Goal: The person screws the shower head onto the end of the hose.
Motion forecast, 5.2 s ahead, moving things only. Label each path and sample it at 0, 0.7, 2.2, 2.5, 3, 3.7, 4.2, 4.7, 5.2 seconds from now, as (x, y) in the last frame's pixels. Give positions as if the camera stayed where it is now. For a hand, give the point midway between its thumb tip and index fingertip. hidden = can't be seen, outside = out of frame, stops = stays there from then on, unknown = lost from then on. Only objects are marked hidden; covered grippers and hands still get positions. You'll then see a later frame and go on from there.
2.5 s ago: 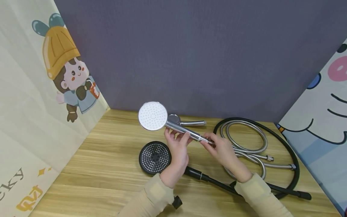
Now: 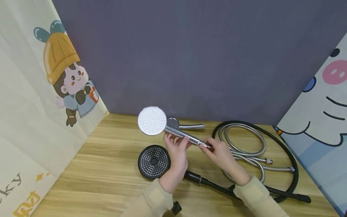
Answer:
right hand: (202, 145) (203, 147) (203, 147) (203, 147) (202, 147) (202, 147) (203, 145) (199, 143) (195, 142)

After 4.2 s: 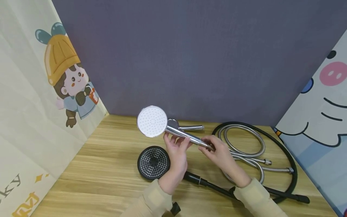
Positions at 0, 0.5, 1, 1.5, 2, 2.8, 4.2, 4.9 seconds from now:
chrome shower head with white face: (165, 128) (166, 129) (166, 130) (168, 131) (170, 129) (175, 123) (171, 140) (172, 143)
silver metal shower hose: (256, 165) (256, 165) (257, 165) (258, 165) (258, 165) (258, 165) (262, 165) (264, 165)
left hand: (182, 133) (181, 134) (182, 135) (183, 136) (185, 136) (183, 137) (173, 142) (173, 139)
right hand: (203, 146) (199, 144) (194, 143) (194, 143) (196, 142) (199, 137) (193, 148) (192, 150)

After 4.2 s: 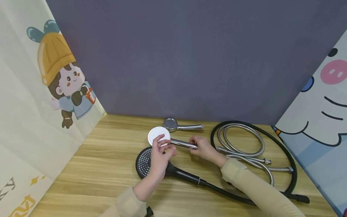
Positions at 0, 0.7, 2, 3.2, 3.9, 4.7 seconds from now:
left hand: (171, 143) (172, 139) (178, 142) (178, 143) (178, 144) (180, 145)
right hand: (192, 148) (191, 150) (195, 130) (197, 130) (195, 131) (197, 134)

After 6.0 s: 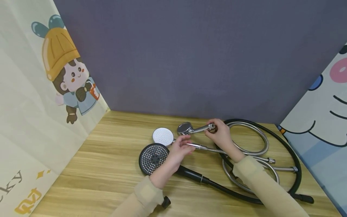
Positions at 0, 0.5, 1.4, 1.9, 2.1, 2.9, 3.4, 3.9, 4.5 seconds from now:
small chrome shower head: (195, 130) (195, 126) (192, 126) (187, 126) (185, 125) (179, 123) (181, 124) stops
left hand: (194, 143) (196, 142) (201, 137) (198, 135) (196, 134) (190, 131) stops
right hand: (208, 128) (211, 125) (213, 134) (209, 139) (206, 140) (200, 143) (199, 145) (198, 147) (197, 148)

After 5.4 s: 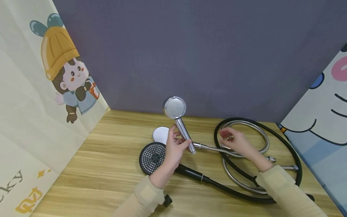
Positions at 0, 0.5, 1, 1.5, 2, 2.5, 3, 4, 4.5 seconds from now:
small chrome shower head: (179, 124) (178, 124) (179, 125) (178, 125) (178, 125) (178, 125) (177, 124) (175, 117) (173, 115)
left hand: (186, 133) (185, 133) (185, 133) (184, 133) (184, 134) (184, 133) (184, 133) (183, 124) (182, 121)
right hand: (222, 138) (228, 141) (230, 148) (229, 149) (232, 146) (233, 139) (231, 132) (220, 128) (216, 134)

